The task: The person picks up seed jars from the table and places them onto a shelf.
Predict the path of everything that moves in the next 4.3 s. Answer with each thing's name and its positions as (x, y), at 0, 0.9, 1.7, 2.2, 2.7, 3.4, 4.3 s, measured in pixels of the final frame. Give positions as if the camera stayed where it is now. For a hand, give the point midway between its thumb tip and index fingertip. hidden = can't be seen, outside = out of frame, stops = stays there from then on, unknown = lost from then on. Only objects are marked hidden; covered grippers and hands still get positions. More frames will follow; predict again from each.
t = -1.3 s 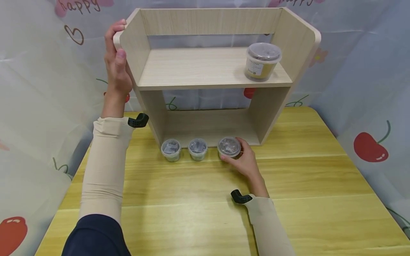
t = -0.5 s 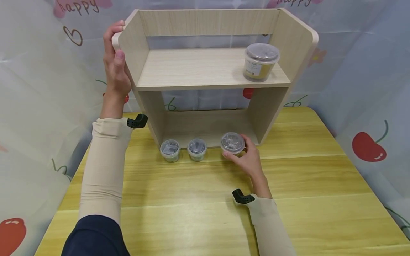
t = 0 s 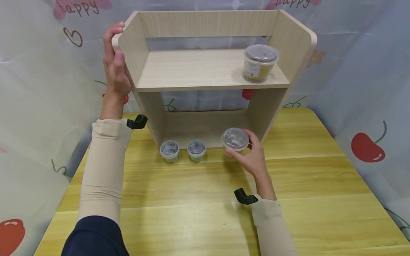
large lidded jar with yellow label: (235, 142) (239, 137) (238, 132) (238, 129) (238, 124) (239, 113) (236, 101)
right hand: (237, 140) (240, 135) (240, 131) (239, 127) (239, 122) (240, 110) (237, 98)

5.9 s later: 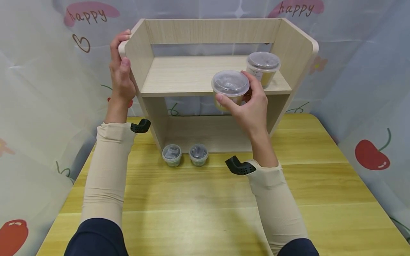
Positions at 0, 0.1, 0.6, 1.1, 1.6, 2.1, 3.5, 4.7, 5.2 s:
large lidded jar with yellow label: (231, 89) (229, 88) (226, 83) (222, 81) (220, 78) (218, 74) (215, 70) stops
right hand: (231, 85) (230, 84) (226, 80) (223, 77) (221, 73) (220, 71) (218, 64) (225, 71) (235, 77)

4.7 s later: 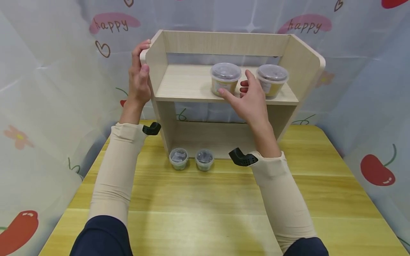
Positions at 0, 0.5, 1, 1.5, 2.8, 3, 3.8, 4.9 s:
right hand: (236, 80) (245, 87) (246, 106) (241, 121) (228, 137) (227, 138) (223, 145) (216, 151)

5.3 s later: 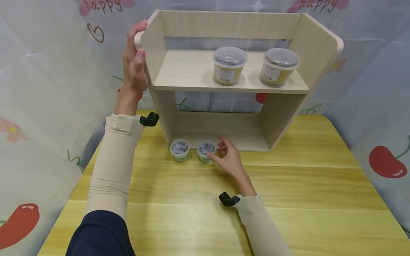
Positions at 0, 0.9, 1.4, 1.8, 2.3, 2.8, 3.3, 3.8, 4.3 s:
small lidded jar with green label: (206, 151) (207, 151) (207, 150) (206, 151) (206, 151) (207, 150) (211, 149) (215, 146) (221, 143)
right hand: (215, 145) (210, 149) (208, 150) (208, 150) (208, 151) (208, 151) (212, 149) (217, 146) (223, 144)

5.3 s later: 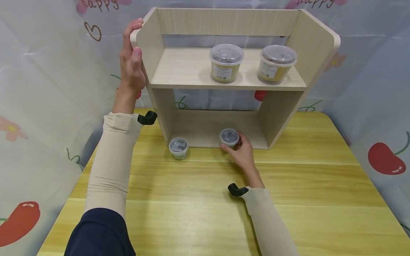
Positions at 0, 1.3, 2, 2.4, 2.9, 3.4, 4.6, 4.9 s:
small lidded jar with green label: (229, 139) (237, 133) stops
right hand: (230, 139) (238, 134) (238, 134) (238, 134) (242, 135) (246, 137) (242, 133) (237, 134)

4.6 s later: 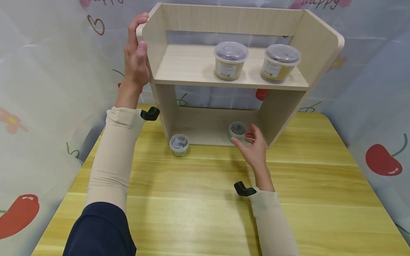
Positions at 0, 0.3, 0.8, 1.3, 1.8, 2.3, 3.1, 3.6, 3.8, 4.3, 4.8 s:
right hand: (243, 131) (238, 132) (230, 134) (222, 139) (217, 142) (213, 144) (204, 146) (201, 145) (200, 145) (194, 145) (191, 145)

